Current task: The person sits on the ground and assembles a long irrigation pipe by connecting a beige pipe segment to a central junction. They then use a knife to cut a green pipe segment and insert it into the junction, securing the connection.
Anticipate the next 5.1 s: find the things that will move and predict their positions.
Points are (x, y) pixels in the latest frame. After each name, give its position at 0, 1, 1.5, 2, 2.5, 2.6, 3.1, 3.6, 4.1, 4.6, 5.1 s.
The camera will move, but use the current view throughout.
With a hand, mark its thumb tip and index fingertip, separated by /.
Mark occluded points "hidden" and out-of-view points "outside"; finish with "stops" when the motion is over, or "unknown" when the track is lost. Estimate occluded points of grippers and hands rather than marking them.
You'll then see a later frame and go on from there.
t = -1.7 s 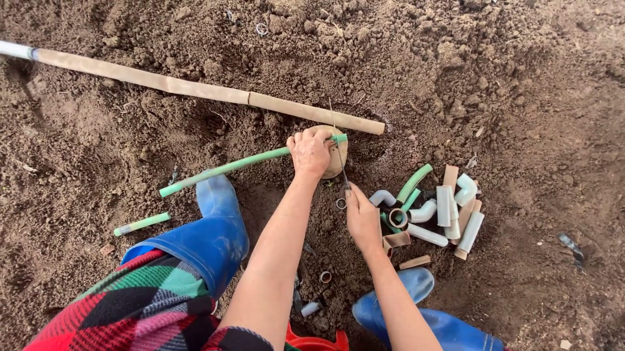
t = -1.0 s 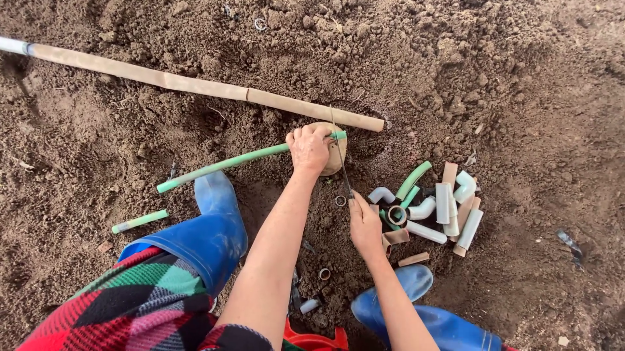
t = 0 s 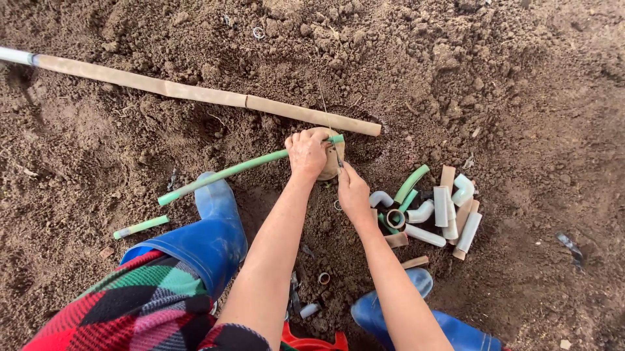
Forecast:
thin saw knife with dark handle: (333, 141) (337, 163) (331, 136) (338, 170) (332, 143) (336, 159) (337, 179) (330, 135) (342, 171) (332, 137) (339, 162)
right hand: (343, 170)/(343, 163) (342, 200)/(346, 190) (341, 165)/(343, 159) (348, 206)/(348, 198) (340, 176)/(340, 169) (343, 196)/(345, 187) (342, 211)/(344, 201) (341, 162)/(343, 157) (352, 209)/(354, 201) (340, 168)/(343, 162) (347, 199)/(351, 191)

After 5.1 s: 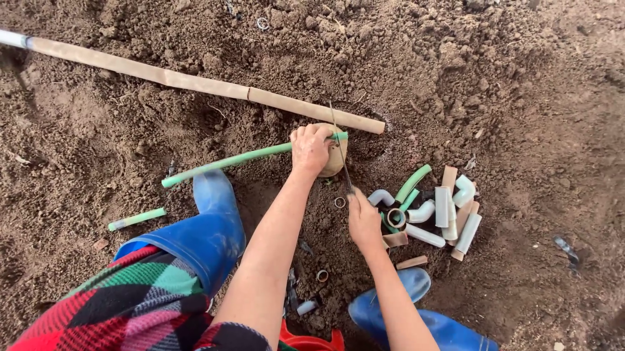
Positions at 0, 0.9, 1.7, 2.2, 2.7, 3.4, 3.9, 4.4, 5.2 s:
long green pipe: (254, 154) (252, 159) (251, 159) (250, 156) (250, 159) (248, 156) (247, 159) (243, 157) (224, 137)
thin saw knife with dark handle: (343, 159) (337, 137) (334, 130) (341, 167) (335, 138) (331, 132) (334, 141) (339, 165) (463, 164)
left hand: (332, 142)/(330, 134) (331, 143)/(330, 135) (329, 142)/(328, 134) (330, 142)/(328, 134) (329, 142)/(327, 134) (326, 140)/(326, 132) (326, 140)/(325, 132) (325, 139)/(324, 131) (387, 66)/(376, 59)
right hand: (350, 197)/(353, 189) (345, 169)/(345, 163) (342, 164)/(343, 159) (351, 208)/(352, 199) (341, 173)/(342, 166) (339, 166)/(339, 159) (342, 177)/(342, 171) (346, 207)/(347, 198) (444, 245)/(432, 215)

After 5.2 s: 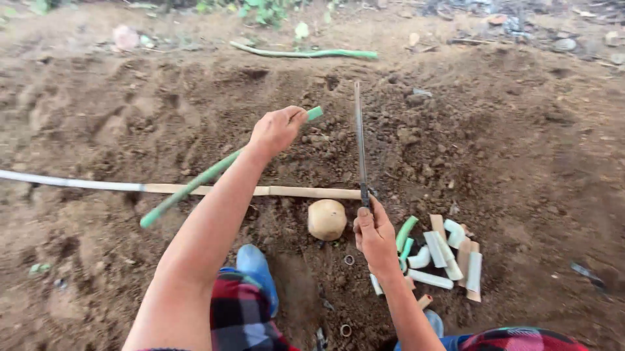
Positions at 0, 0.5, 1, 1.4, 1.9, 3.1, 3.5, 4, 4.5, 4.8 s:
long green pipe: (227, 162) (241, 168) (249, 167) (245, 164) (230, 169) (268, 182) (262, 183) (273, 200) (282, 203) (285, 204)
thin saw knife with dark handle: (361, 156) (341, 184) (345, 188) (345, 186) (335, 184) (359, 158) (353, 166) (340, 195) (335, 187) (334, 185)
left hand: (303, 115)/(304, 115) (313, 124)/(304, 142) (320, 128)/(312, 142) (319, 129)/(310, 137) (307, 128)/(298, 134) (353, 155)/(343, 163) (344, 170)/(336, 165) (330, 189)/(330, 186) (327, 192)/(329, 190) (333, 189)/(330, 186)
right hand: (365, 210)/(362, 198) (357, 230)/(358, 208) (357, 233)/(359, 212) (358, 234)/(360, 213) (349, 228)/(345, 210) (371, 211)/(373, 195) (365, 208)/(366, 196) (351, 215)/(350, 213) (344, 208)/(347, 206) (343, 208)/(346, 204)

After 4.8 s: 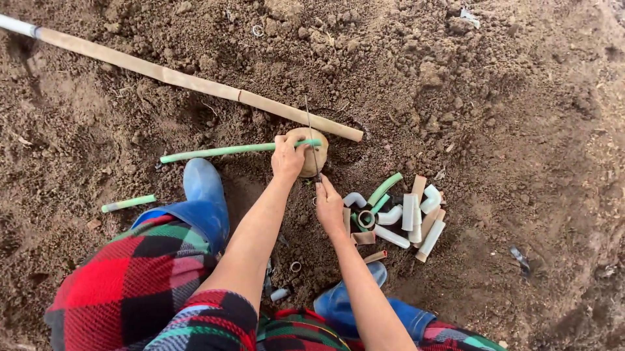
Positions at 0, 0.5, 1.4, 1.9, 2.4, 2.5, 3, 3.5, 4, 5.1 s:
thin saw knife with dark handle: (313, 148) (317, 151) (322, 160) (320, 150) (321, 140) (326, 153) (323, 146) (320, 146) (321, 155) (327, 171)
left hand: (307, 145)/(304, 140) (313, 141)/(309, 140) (317, 141)/(313, 139) (318, 143)/(315, 141) (321, 146)/(318, 143) (321, 146)/(318, 144) (321, 146)/(317, 144) stops
right hand: (320, 183)/(321, 175) (323, 187)/(327, 177) (326, 198)/(330, 187) (325, 185)/(331, 175) (329, 175)/(333, 161) (330, 189)/(334, 176) (327, 181)/(331, 168) (327, 181)/(332, 171) (329, 189)/(332, 178) (332, 208)/(335, 192)

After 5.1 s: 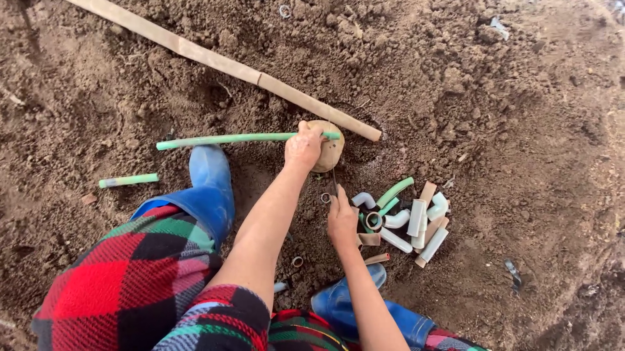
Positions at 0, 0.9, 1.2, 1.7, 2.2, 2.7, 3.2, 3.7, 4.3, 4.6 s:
thin saw knife with dark handle: (333, 164) (331, 137) (333, 165) (331, 165) (330, 151) (328, 132) (331, 160) (331, 160) (328, 140) (330, 162)
right hand: (333, 202)/(338, 186) (335, 176)/(340, 160) (335, 202)/(340, 187) (335, 201)/(339, 183) (332, 187)/(337, 172) (333, 167)/(338, 155) (332, 193)/(336, 179) (331, 202)/(329, 187) (332, 175)/(337, 162) (331, 200)/(335, 185)

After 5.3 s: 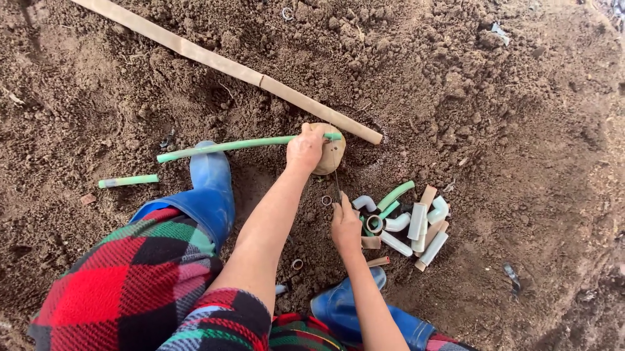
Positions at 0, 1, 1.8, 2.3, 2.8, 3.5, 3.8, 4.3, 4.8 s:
thin saw knife with dark handle: (336, 172) (334, 140) (336, 140) (336, 175) (335, 139) (337, 156) (335, 140) (338, 161) (337, 148)
right hand: (339, 209)/(342, 192) (338, 173)/(342, 160) (340, 172)/(344, 160) (337, 211)/(343, 195) (337, 172)/(343, 158) (339, 190)/(343, 179) (336, 174)/(343, 163) (338, 198)/(345, 186) (337, 182)/(343, 171)

